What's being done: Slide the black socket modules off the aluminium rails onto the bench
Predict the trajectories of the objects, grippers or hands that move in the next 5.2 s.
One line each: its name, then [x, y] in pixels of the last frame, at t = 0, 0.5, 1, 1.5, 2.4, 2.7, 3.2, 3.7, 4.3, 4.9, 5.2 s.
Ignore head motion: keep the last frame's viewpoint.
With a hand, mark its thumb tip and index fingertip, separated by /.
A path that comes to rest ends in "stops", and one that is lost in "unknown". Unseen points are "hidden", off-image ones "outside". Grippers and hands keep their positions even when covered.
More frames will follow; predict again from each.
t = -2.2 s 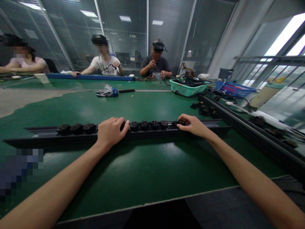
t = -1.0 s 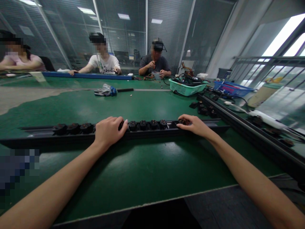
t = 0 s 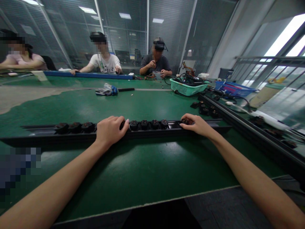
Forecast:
black round socket module: [185, 122] [186, 121] [187, 121] [188, 121] [189, 121] [190, 121] [190, 121] [191, 121] [191, 121] stops
right hand: [180, 125]/[182, 123] [181, 125]/[183, 123] [182, 125]/[184, 123] [183, 126]/[184, 123] [184, 125]/[186, 123] [185, 125]/[187, 123] [185, 125]/[187, 123] stops

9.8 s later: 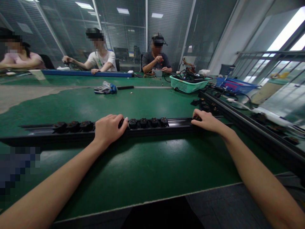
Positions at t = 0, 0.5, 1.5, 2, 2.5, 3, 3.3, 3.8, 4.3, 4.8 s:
black round socket module: [197, 118] [199, 117] [200, 118] [200, 117] [202, 117] [203, 117] [204, 117] [205, 117] [206, 117] [208, 116]
right hand: [191, 121]/[195, 119] [193, 120]/[196, 119] [193, 120]/[198, 119] [194, 119]/[199, 119] [195, 120]/[200, 119] [196, 119]/[201, 118] [197, 119]/[202, 118] [197, 118]/[203, 117] [198, 118]/[204, 117] [199, 117]/[206, 117]

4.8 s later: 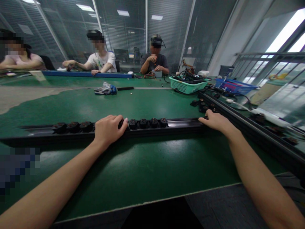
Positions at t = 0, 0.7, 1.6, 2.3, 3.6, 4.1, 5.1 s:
black round socket module: [207, 117] [209, 117] [212, 116] [214, 118] [215, 117] [217, 118] [220, 117]
right hand: [199, 118]/[205, 118] [200, 118]/[207, 118] [203, 118]/[210, 117] [206, 119]/[211, 118] [207, 119]/[212, 119] [209, 119]/[214, 119] [212, 119]/[216, 119]

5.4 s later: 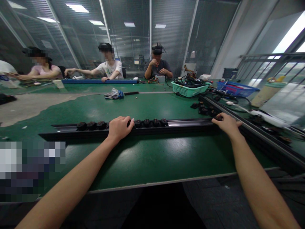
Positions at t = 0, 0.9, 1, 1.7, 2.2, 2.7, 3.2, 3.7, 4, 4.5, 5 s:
black round socket module: [219, 118] [223, 118] [224, 118] [228, 118] [233, 118] [213, 111] [197, 112] [196, 110] hidden hidden hidden
right hand: [212, 120]/[216, 120] [217, 119]/[220, 119] [217, 119]/[220, 119] [221, 119]/[224, 120] [226, 117]/[230, 118] [205, 111]/[209, 109] [192, 114]/[194, 113] [193, 110]/[195, 107] [189, 109]/[191, 109] [160, 126]/[161, 122] [161, 124]/[162, 122]

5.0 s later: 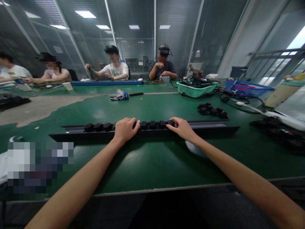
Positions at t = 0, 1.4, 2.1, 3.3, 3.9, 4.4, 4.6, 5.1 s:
black round socket module: [171, 123] [174, 123] [176, 122] [179, 122] stops
right hand: [167, 125]/[169, 123] [169, 125]/[171, 124] [171, 125]/[173, 124] [174, 125]/[176, 124] stops

